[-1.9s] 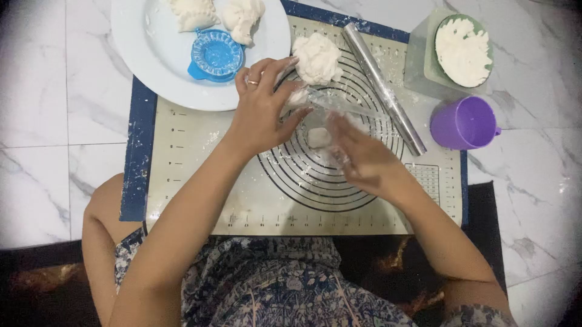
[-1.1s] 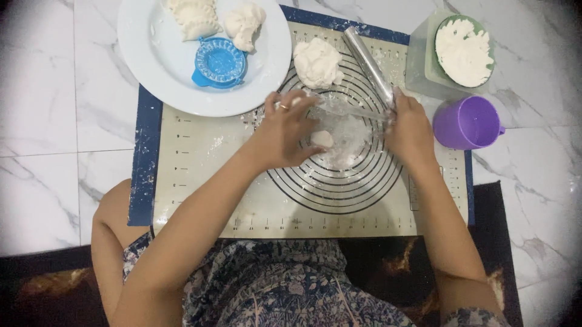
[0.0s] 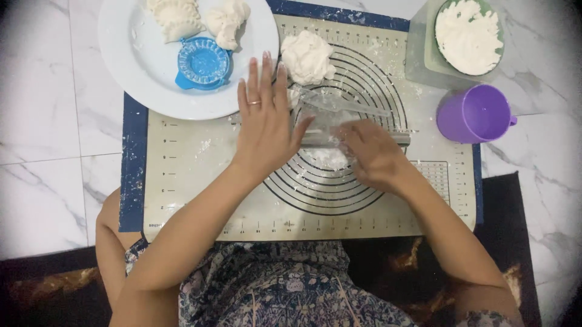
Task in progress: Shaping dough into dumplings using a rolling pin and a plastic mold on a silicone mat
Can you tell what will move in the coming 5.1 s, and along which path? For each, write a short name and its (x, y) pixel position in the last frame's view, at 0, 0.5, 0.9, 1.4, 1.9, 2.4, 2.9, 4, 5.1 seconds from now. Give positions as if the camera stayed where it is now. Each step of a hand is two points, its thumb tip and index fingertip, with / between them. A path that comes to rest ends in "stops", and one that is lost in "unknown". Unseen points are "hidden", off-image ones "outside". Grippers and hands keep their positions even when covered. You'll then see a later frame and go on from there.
metal rolling pin: (323, 138) (316, 131) (315, 122) (316, 127) (315, 128) (314, 130) (313, 134) (317, 135) (325, 123)
left hand: (314, 111)/(279, 67) (315, 114)/(275, 64) (318, 102)/(279, 49) (318, 111)/(277, 57) (315, 115)/(275, 62) (316, 115)/(277, 63) (315, 125)/(272, 73) (321, 138)/(285, 81) (326, 124)/(290, 68)
right hand: (349, 148)/(336, 134) (335, 124)/(349, 91) (331, 104)/(345, 71) (333, 113)/(346, 80) (332, 117)/(349, 83) (330, 120)/(348, 85) (331, 126)/(346, 92) (337, 130)/(355, 91) (328, 109)/(356, 68)

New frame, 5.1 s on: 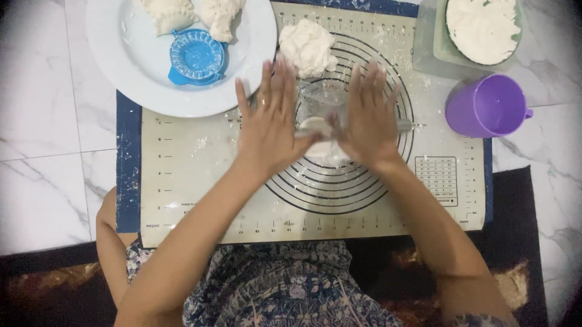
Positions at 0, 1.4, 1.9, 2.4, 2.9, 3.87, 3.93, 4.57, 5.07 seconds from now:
metal rolling pin: (325, 130) (325, 145) (324, 145) (322, 122) (319, 120) (368, 83) (385, 74) (403, 67) (390, 62)
left hand: (326, 129)/(288, 69) (336, 160)/(292, 92) (330, 150)/(293, 90) (327, 115)/(292, 57) (330, 115)/(298, 51) (267, 95)/(258, 60) (300, 115)/(290, 74) (329, 152)/(320, 109) (327, 153)/(319, 110)
right hand: (329, 112)/(359, 67) (333, 140)/(363, 98) (341, 141)/(357, 100) (329, 98)/(348, 60) (325, 89)/(350, 52) (389, 105)/(398, 88) (396, 95)/(403, 82) (398, 69)/(407, 61) (356, 107)/(364, 95)

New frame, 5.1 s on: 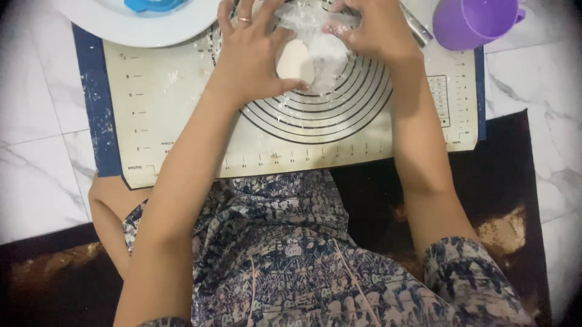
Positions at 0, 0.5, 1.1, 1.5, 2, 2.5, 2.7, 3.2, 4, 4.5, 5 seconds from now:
small round dough piece: (296, 64) (295, 63) (295, 61) (296, 57) (281, 33) (279, 56) (271, 17) outside (291, 9) (282, 27) (282, 21)
blue plastic dumpling mold: (155, 5) (155, 5) (155, 5) (155, 5) (155, 5) (155, 5) (155, 5) outside (273, 37) (278, 34) (279, 22)
left hand: (305, 86)/(291, 37) (307, 83)/(291, 28) (306, 76)/(285, 15) (302, 76)/(285, 29) (285, 43)/(284, 32) (268, 15)/outside outside outside (248, 11)/(271, 6) (255, 20)/(273, 6) (273, 17)/outside
right hand: (330, 33)/(337, 17) (344, 27)/(343, 20) (332, 40)/(339, 40) (335, 50)/(338, 47) (332, 38)/(342, 33) (284, 51)/(280, 46) (283, 5)/(265, 12) outside outside (297, 28)/(289, 20) (298, 23)/outside

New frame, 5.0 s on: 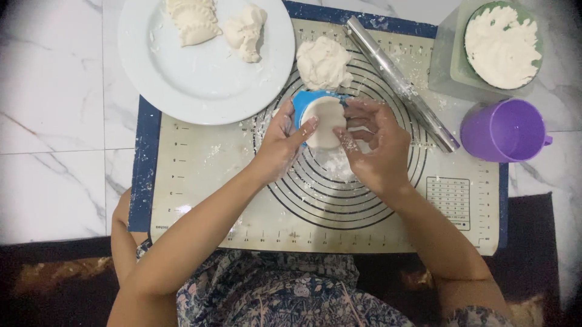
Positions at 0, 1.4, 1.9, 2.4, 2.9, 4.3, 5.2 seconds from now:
small round dough piece: (323, 124) (324, 128) (321, 123) (320, 121) (312, 112) (363, 155) hidden
blue plastic dumpling mold: (318, 114) (321, 116) (318, 113) (318, 112) (305, 108) (364, 155) (310, 128)
left hand: (316, 119)/(314, 95) (314, 120)/(315, 99) (307, 112)/(309, 90) (307, 112)/(310, 89) (294, 103)/(305, 89) (352, 174)/(347, 144) (306, 131)/(316, 127)
right hand: (337, 129)/(353, 102) (335, 114)/(339, 104) (327, 120)/(334, 106) (336, 114)/(339, 109) (317, 141)/(320, 120) (423, 110)/(366, 133) (324, 133)/(315, 112)

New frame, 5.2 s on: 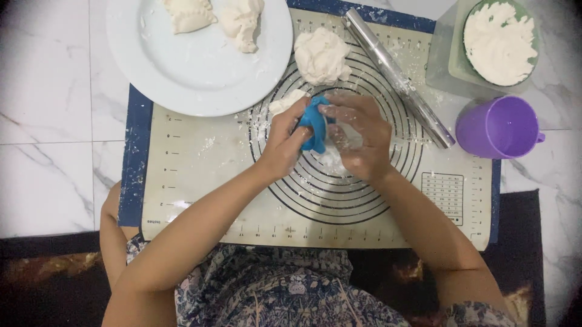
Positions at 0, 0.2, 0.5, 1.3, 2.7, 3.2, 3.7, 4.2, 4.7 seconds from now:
small round dough piece: hidden hidden hidden (325, 122) (311, 115) (314, 116) (316, 117) (315, 126) (316, 129)
left hand: (311, 127)/(322, 123) (310, 126)/(319, 122) (310, 124)/(319, 119) (306, 124)/(320, 94) (292, 106)/(309, 94) (300, 105)/(324, 99) (318, 137)/(322, 117) (313, 147)/(322, 114) (309, 146)/(323, 111)
right hand: (332, 130)/(322, 107) (327, 130)/(321, 111) (326, 124)/(322, 113) (321, 142)/(322, 113) (314, 149)/(327, 135) (333, 130)/(336, 127) (326, 137)/(339, 133) (333, 137)/(338, 141) (335, 138)/(338, 144)

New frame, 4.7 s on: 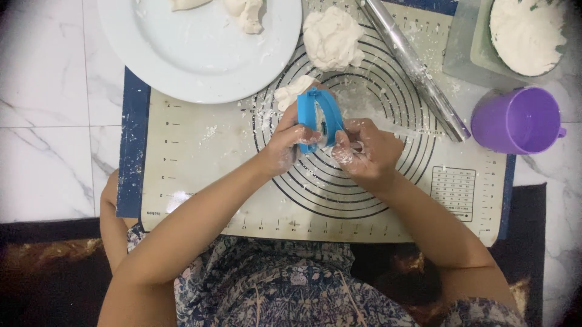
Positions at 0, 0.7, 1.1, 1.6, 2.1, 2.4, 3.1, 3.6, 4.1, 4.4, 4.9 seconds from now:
small round dough piece: (320, 119) (327, 110) (343, 96) (325, 102) hidden hidden hidden hidden (341, 103) (344, 97) (342, 93)
blue plastic dumpling mold: (319, 118) (327, 109) (341, 98) (322, 101) (310, 111) (308, 116) (325, 80) (320, 89) (335, 96) (336, 96) (331, 85)
left hand: (312, 137)/(328, 100) (324, 128)/(332, 85) (338, 123)/(334, 72) (327, 114)/(325, 92) (313, 119)/(313, 113) (311, 120)/(310, 118) (313, 102)/(317, 64) (320, 101)/(327, 72) (318, 108)/(329, 81) (310, 96)/(333, 79) (316, 97)/(329, 81)
right hand: (340, 129)/(343, 135) (347, 115)/(356, 121) (372, 96)/(371, 92) (341, 124)/(348, 87) (332, 125)/(335, 98) (331, 127)/(334, 105) (332, 112)/(352, 89) (337, 117)/(342, 107) (376, 90)/(367, 89) (372, 82)/(363, 72) (325, 112)/(355, 67)

